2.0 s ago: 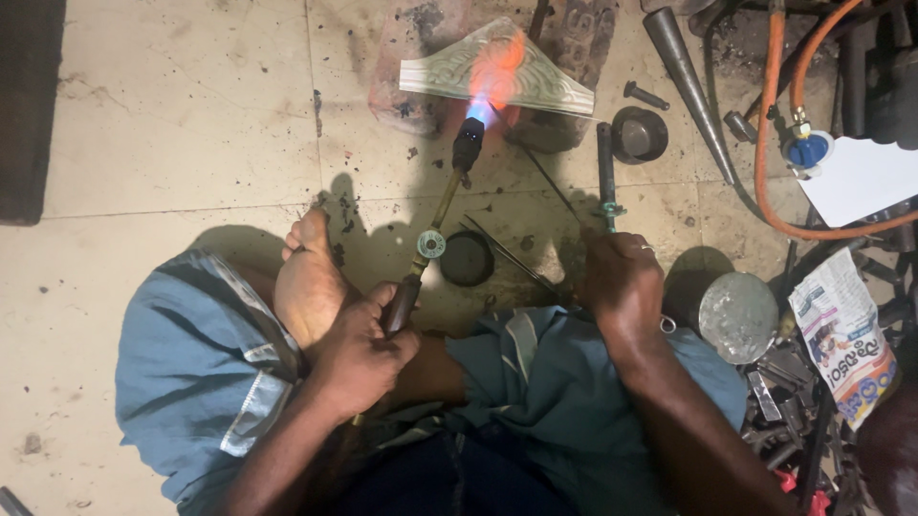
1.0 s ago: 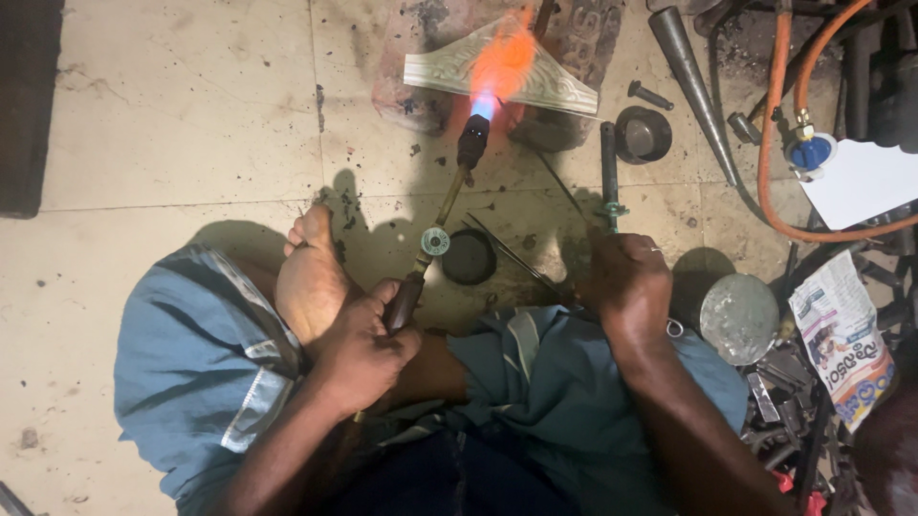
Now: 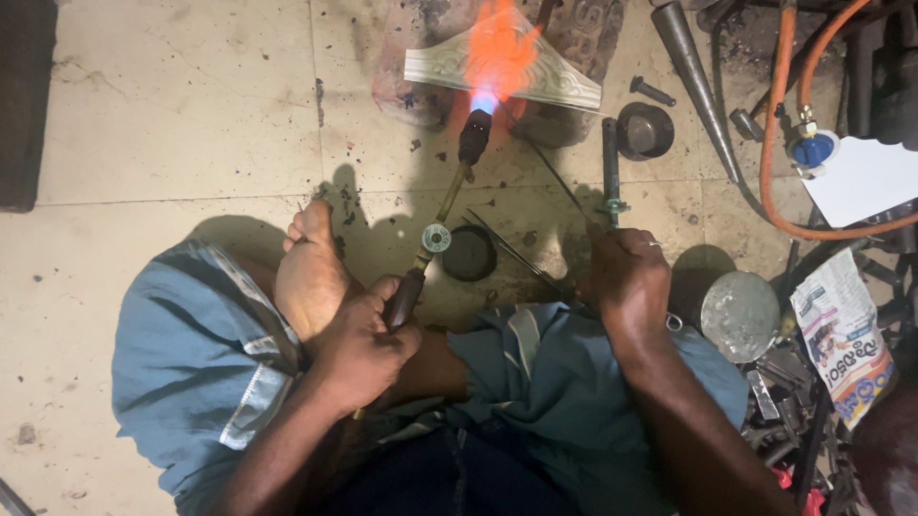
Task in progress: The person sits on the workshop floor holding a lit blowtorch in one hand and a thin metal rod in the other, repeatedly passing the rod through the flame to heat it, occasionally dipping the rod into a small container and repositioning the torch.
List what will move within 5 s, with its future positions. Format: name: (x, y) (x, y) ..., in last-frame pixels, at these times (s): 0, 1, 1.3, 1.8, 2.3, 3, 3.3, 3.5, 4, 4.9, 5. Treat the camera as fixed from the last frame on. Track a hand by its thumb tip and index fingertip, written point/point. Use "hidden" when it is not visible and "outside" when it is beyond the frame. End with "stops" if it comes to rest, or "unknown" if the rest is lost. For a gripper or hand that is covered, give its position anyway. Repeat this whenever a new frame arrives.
right hand: (592, 267)/(592, 225) (608, 245)/(591, 220) (609, 245)/(593, 220) (610, 245)/(592, 221) (610, 249)/(593, 220) (610, 247)/(592, 224) (612, 246)/(592, 224) (611, 248)/(592, 225) (610, 247)/(592, 222) stops

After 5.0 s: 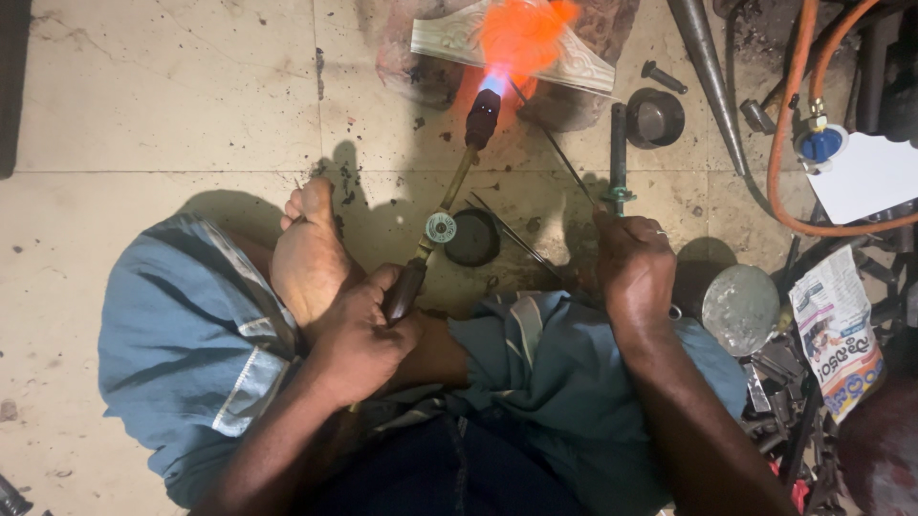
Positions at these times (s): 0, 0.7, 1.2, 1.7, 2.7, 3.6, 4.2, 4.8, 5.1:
brass gas blowtorch: (445, 214) (444, 213) (444, 212) (445, 213) (445, 212) (446, 213) (441, 212) (302, 193) (182, 216)
left hand: (410, 323)/(415, 302) (410, 323)/(415, 299) (408, 324)/(415, 302) (409, 323)/(414, 303) (409, 323)/(414, 303) (411, 324)/(413, 306) (407, 327)/(412, 299) (301, 349)/(205, 180) (180, 304)/(92, 171)
right hand: (612, 229)/(597, 210) (611, 230)/(598, 210) (612, 232)/(598, 210) (609, 229)/(597, 210) (607, 228)/(596, 214) (609, 230)/(597, 211) (606, 226)/(598, 214) (613, 251)/(607, 234) (622, 255)/(616, 240)

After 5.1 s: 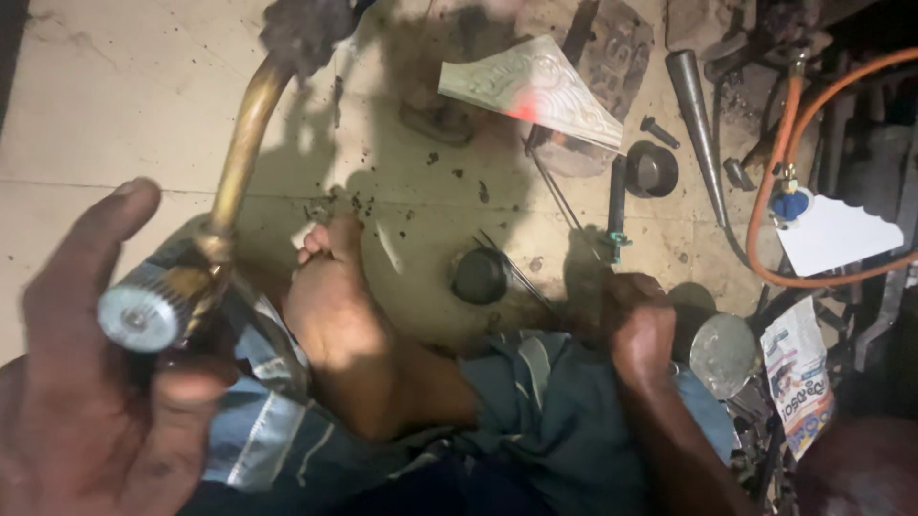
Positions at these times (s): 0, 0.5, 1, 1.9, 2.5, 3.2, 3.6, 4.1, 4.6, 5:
brass gas blowtorch: (208, 258) (221, 280) (265, 276) (379, 168) (380, 164) (382, 168) (363, 168) (357, 170) (361, 163) (327, 173)
thin metal rod with looped end: (594, 254) (598, 262) (586, 274) (530, 241) (526, 243) (541, 245) (605, 246) (586, 243) (610, 249) (542, 214)
embossed triangular silver plate: (532, 90) (532, 90) (532, 90) (532, 90) (532, 90) (532, 90) (532, 90) (531, 82) (509, 74) (509, 74)
left hand: (204, 355)/(113, 206) (177, 358)/(155, 284) (264, 324)/(196, 213) (384, 182)/(353, 123) (387, 174)/(354, 125) (388, 181)/(355, 131) (366, 183)/(330, 128) (359, 187)/(326, 134) (365, 176)/(337, 131) (328, 195)/(309, 168)
right hand: (612, 295)/(607, 280) (625, 328)/(619, 306) (606, 308)/(606, 292) (535, 274)/(529, 247) (532, 268)/(523, 254) (542, 273)/(540, 251) (608, 280)/(605, 265) (588, 262)/(587, 244) (613, 288)/(610, 254) (555, 254)/(547, 215)

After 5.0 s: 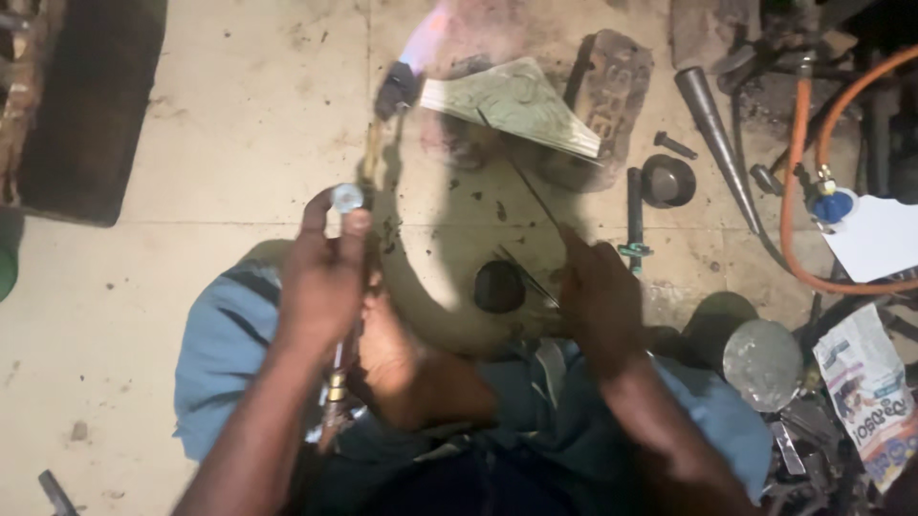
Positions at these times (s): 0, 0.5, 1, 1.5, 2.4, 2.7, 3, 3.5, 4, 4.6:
brass gas blowtorch: (361, 201) (331, 230) (355, 219) (357, 214) (354, 212) (353, 211) (352, 213) (354, 209) stops
thin metal rod with looped end: (561, 229) (539, 228) (545, 228) (561, 231) (562, 234) (562, 237) (566, 235) (563, 229) (535, 218) (538, 218)
left hand: (361, 218)/(348, 198) (353, 280)/(353, 273) (374, 274)/(378, 262) (374, 274)/(379, 263) (370, 272)/(375, 262) (368, 274)/(374, 260) (370, 274)/(374, 262) (371, 270)/(375, 258) (378, 270)/(379, 262) (377, 273)/(382, 263)
right hand: (577, 267)/(565, 229) (555, 268)/(549, 232) (581, 278)/(556, 227) (587, 269)/(575, 230) (584, 270)/(573, 235) (583, 278)/(576, 234) (597, 275)/(584, 244) (589, 267)/(571, 227) (563, 254)/(548, 216) (562, 257)/(553, 224)

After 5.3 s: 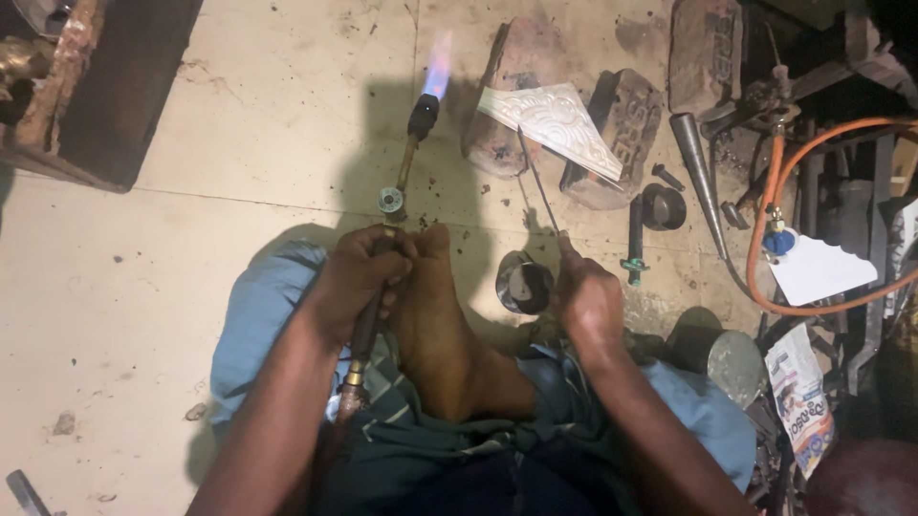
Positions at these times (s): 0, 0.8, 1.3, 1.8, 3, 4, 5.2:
brass gas blowtorch: (396, 199) (394, 204) (385, 198) (368, 204) (356, 212) (447, 252) (435, 253)
thin metal rod with looped end: (559, 234) (559, 234) (568, 239) (510, 306) (503, 283) stops
metal tweezers: (554, 294) (554, 294) (554, 294) (554, 294) (572, 267) (570, 316) (574, 304)
left hand: (408, 264)/(410, 256) (405, 267)/(410, 258) (399, 257)/(405, 247) (381, 260)/(387, 252) (363, 274)/(370, 262) (438, 318)/(444, 306) (423, 325)/(436, 312)
right hand: (565, 273)/(561, 234) (573, 277)/(564, 249) (562, 252)/(558, 229) (497, 330)/(486, 295) (579, 288)/(577, 272) (578, 337)/(576, 322) (581, 322)/(576, 305)

